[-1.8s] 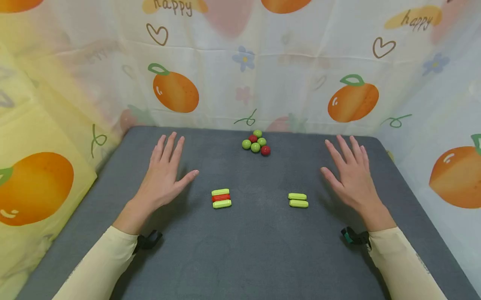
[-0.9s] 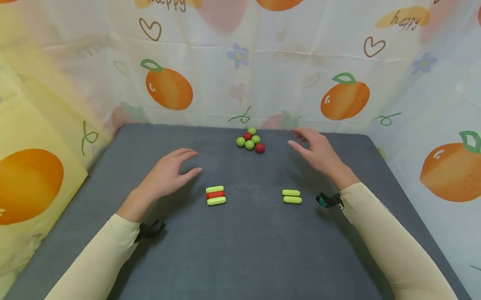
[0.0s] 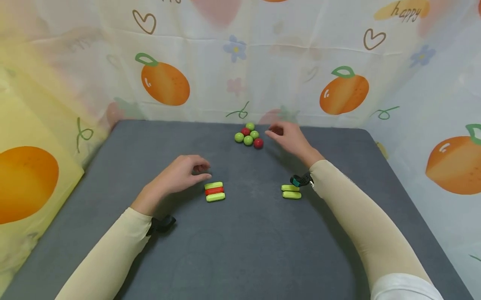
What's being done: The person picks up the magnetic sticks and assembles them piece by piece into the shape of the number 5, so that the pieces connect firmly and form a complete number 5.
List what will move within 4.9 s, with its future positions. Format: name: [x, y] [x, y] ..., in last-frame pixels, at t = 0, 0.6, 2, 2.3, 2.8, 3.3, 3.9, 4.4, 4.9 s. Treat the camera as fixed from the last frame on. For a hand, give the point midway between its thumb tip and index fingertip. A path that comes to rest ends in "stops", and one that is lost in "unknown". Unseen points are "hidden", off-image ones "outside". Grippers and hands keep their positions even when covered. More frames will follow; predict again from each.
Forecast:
red magnetic ball: [259, 143] [257, 144] [264, 157] stops
yellow-green magnetic stick: [213, 185] [213, 185] [215, 185] [215, 184] [219, 179] [232, 162] [244, 155] [252, 158] [255, 157]
left hand: [207, 174] [210, 182] [209, 184] [210, 184] [214, 181] [225, 164] [237, 157] [245, 159] [249, 158]
right hand: [262, 132] [254, 141] [259, 157] stops

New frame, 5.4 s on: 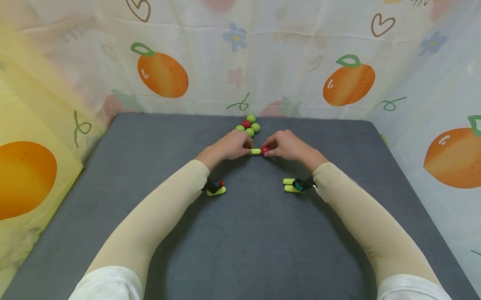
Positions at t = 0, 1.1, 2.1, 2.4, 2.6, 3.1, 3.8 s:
green magnetic ball: [240, 128] [240, 128] [237, 136] [237, 138] [237, 140] [240, 148] [240, 149]

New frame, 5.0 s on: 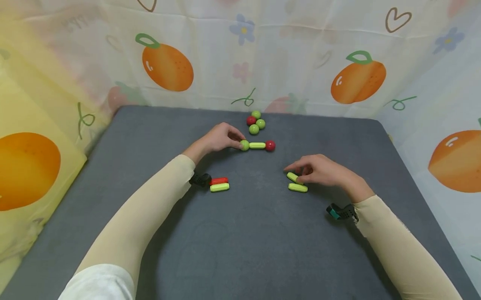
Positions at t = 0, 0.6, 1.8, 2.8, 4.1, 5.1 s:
yellow-green magnetic stick: [295, 178] [295, 176] [257, 157] [246, 154] stops
right hand: [286, 175] [288, 175] [252, 156] [240, 153] [244, 150] [253, 124]

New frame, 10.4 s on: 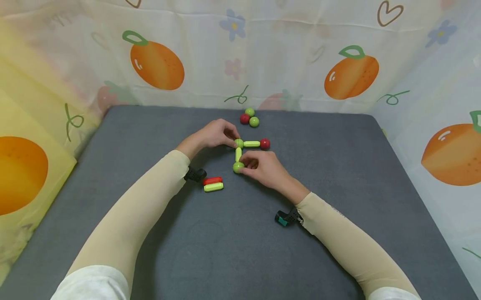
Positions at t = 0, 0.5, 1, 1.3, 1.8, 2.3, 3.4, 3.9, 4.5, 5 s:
yellow-green magnetic stick: [291, 187] [291, 187] [291, 187] [291, 187] [288, 183] [275, 173] [257, 167] stops
left hand: [234, 143] [232, 139] [229, 157] [234, 164] [237, 167] stops
right hand: [234, 167] [238, 164] [272, 158] [284, 176] [280, 184] [266, 172] [248, 166] stops

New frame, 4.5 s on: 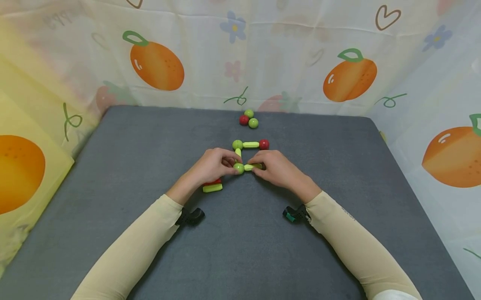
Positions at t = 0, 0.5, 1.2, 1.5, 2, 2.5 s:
right hand: [245, 168] [245, 168] [252, 157] [264, 137] [262, 119] [257, 116]

